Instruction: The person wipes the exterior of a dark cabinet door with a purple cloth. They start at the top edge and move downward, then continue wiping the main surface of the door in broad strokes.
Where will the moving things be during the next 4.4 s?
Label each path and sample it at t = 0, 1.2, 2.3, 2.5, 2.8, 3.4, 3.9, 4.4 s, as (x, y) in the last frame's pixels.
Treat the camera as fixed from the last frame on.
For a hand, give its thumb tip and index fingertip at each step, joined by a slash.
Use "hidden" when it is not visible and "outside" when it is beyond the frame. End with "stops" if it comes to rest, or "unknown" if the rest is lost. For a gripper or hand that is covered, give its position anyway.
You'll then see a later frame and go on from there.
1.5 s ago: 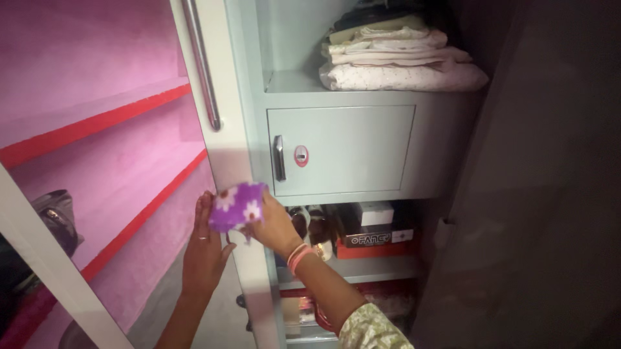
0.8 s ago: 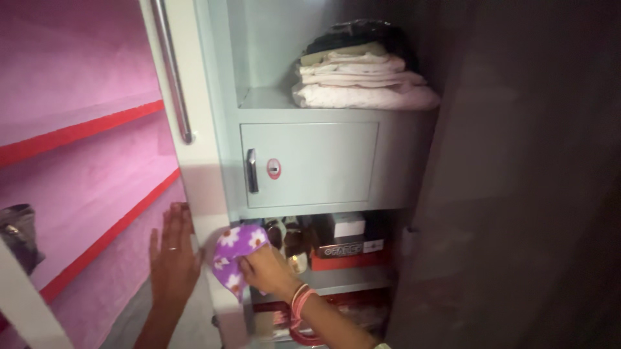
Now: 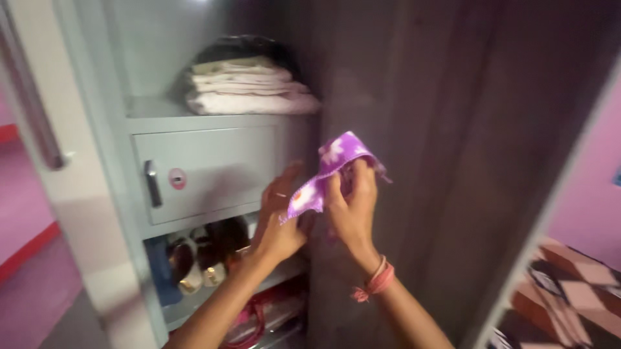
purple floral cloth: (335, 167) (514, 199) (374, 73) (361, 174) (374, 118) (409, 80) outside outside
dark grey cabinet door: (446, 184) (429, 184) (395, 211) (392, 222) (399, 209) (419, 221) (452, 224) (439, 205)
left hand: (310, 215)/(307, 174) (507, 265)/(499, 243) (397, 292)/(384, 243) (390, 281)/(367, 235) (408, 219)/(367, 170) (458, 142)/(447, 103) (488, 168)/(477, 105) (463, 154)/(454, 91)
right hand: (333, 171)/(341, 156) (488, 217)/(500, 180) (403, 109)/(376, 73) (377, 230)/(352, 171) (380, 133)/(371, 92) (448, 79)/(438, 61) outside outside

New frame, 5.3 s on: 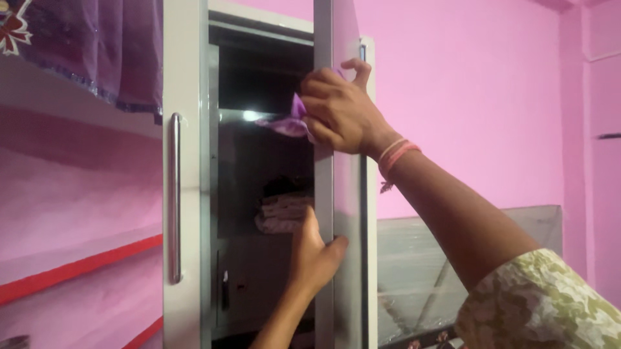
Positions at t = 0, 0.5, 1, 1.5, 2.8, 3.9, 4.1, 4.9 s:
purple floral cloth: (296, 118) (288, 67) outside outside outside outside outside outside
dark grey cabinet door: (338, 228) (332, 186) (332, 159) (337, 153) (353, 156) (352, 154) (357, 158) (351, 154)
left hand: (339, 238)/(330, 202) (331, 113)/(308, 85) (328, 116)/(312, 84) (331, 121)/(298, 54) (341, 118)/(317, 54) (335, 121)/(306, 55) (347, 125)/(320, 62) (337, 119)/(306, 63)
right hand: (313, 123)/(312, 120) (303, 69)/(288, 58) outside outside outside (298, 6)/outside outside (298, 34)/outside

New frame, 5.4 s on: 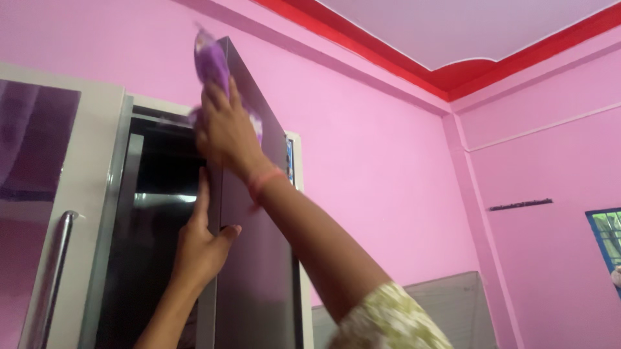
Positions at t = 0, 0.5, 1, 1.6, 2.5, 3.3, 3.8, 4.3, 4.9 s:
purple floral cloth: (215, 76) (217, 53) (212, 77) (214, 167) (226, 134) (232, 199) (218, 176) (216, 257) (214, 248)
dark grey cabinet door: (252, 262) (247, 260) (251, 270) (254, 281) (253, 313) (268, 291) (262, 298) (264, 344) outside
left hand: (233, 233)/(198, 178) (239, 229)/(202, 168) (234, 227)/(185, 179) (244, 225)/(220, 204) (237, 251)/(221, 229) (261, 305)/(226, 271) (237, 312)/(217, 287) outside/(212, 344) outside
right hand: (202, 128)/(204, 93) (207, 98)/(205, 73) (206, 117)/(199, 89) (201, 152)/(202, 119) (207, 171)/(250, 113) (216, 248)/(259, 185) (198, 218)/(239, 170) (190, 314)/(240, 242) (195, 304)/(243, 237)

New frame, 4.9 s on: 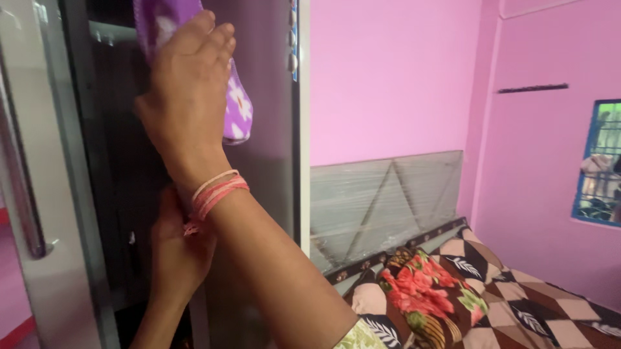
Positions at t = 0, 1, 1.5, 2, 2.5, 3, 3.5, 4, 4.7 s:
purple floral cloth: (189, 48) (243, 233) (236, 227) (253, 217) (283, 321) (276, 295) outside outside outside
dark grey cabinet door: (254, 174) (264, 197) (260, 266) (273, 293) (286, 272) (274, 260) (270, 267) (267, 273) (266, 262)
left hand: (215, 209)/(201, 183) (246, 297)/(250, 276) (268, 321)/(254, 301) (291, 347)/(265, 311) outside (247, 301)/(241, 269) (297, 297)/(279, 281) (288, 299)/(268, 274) (286, 295)/(263, 276)
right hand: (177, 115)/(227, 37) (226, 280)/(273, 211) (217, 285)/(273, 212) (245, 260)/(292, 199) outside/(303, 291) (257, 322)/(294, 268) outside/(296, 325) outside outside

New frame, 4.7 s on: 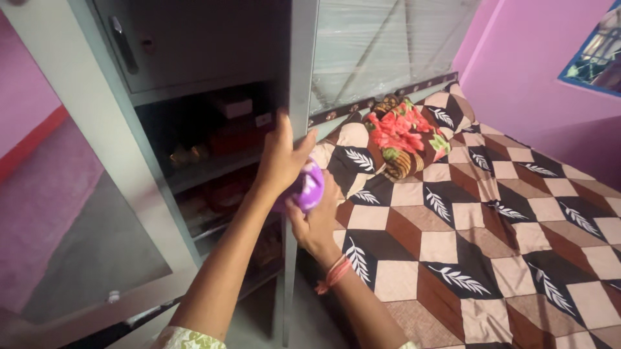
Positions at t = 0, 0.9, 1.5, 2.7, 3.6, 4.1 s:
purple floral cloth: (306, 187) (282, 222) (295, 234) (287, 243) (288, 254) (287, 261)
dark grey cabinet door: (299, 102) (281, 124) (298, 140) (294, 121) (284, 170) (287, 196)
left hand: (314, 134)/(294, 115) (297, 162)/(283, 153) (301, 199)/(298, 189) (298, 176)/(285, 158) (297, 213)/(267, 184) (281, 260)/(277, 254)
right hand: (289, 202)/(307, 172) (286, 227)/(271, 210) (302, 239)/(289, 222) (297, 249)/(285, 238) (288, 260)/(282, 251) (287, 266)/(282, 261)

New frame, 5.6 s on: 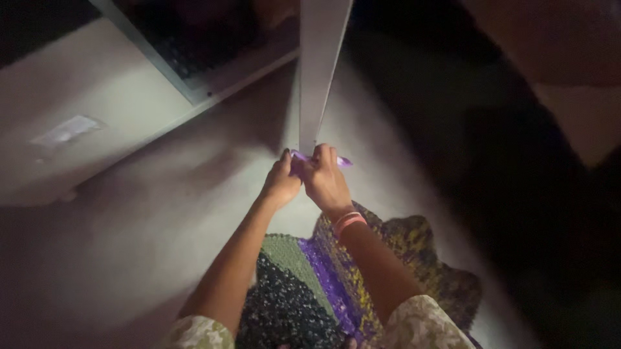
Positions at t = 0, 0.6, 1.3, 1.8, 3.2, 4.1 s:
purple floral cloth: (309, 162) (311, 169) (388, 145) (455, 82) hidden hidden
dark grey cabinet door: (318, 63) (348, 31) outside outside hidden hidden
left hand: (295, 173)/(286, 150) (299, 168)/(299, 156) (369, 153)/(364, 138) (406, 105)/(398, 92) unknown
right hand: (304, 172)/(296, 165) (320, 179)/(308, 164) (408, 148)/(450, 117) (491, 91)/(584, 21) unknown

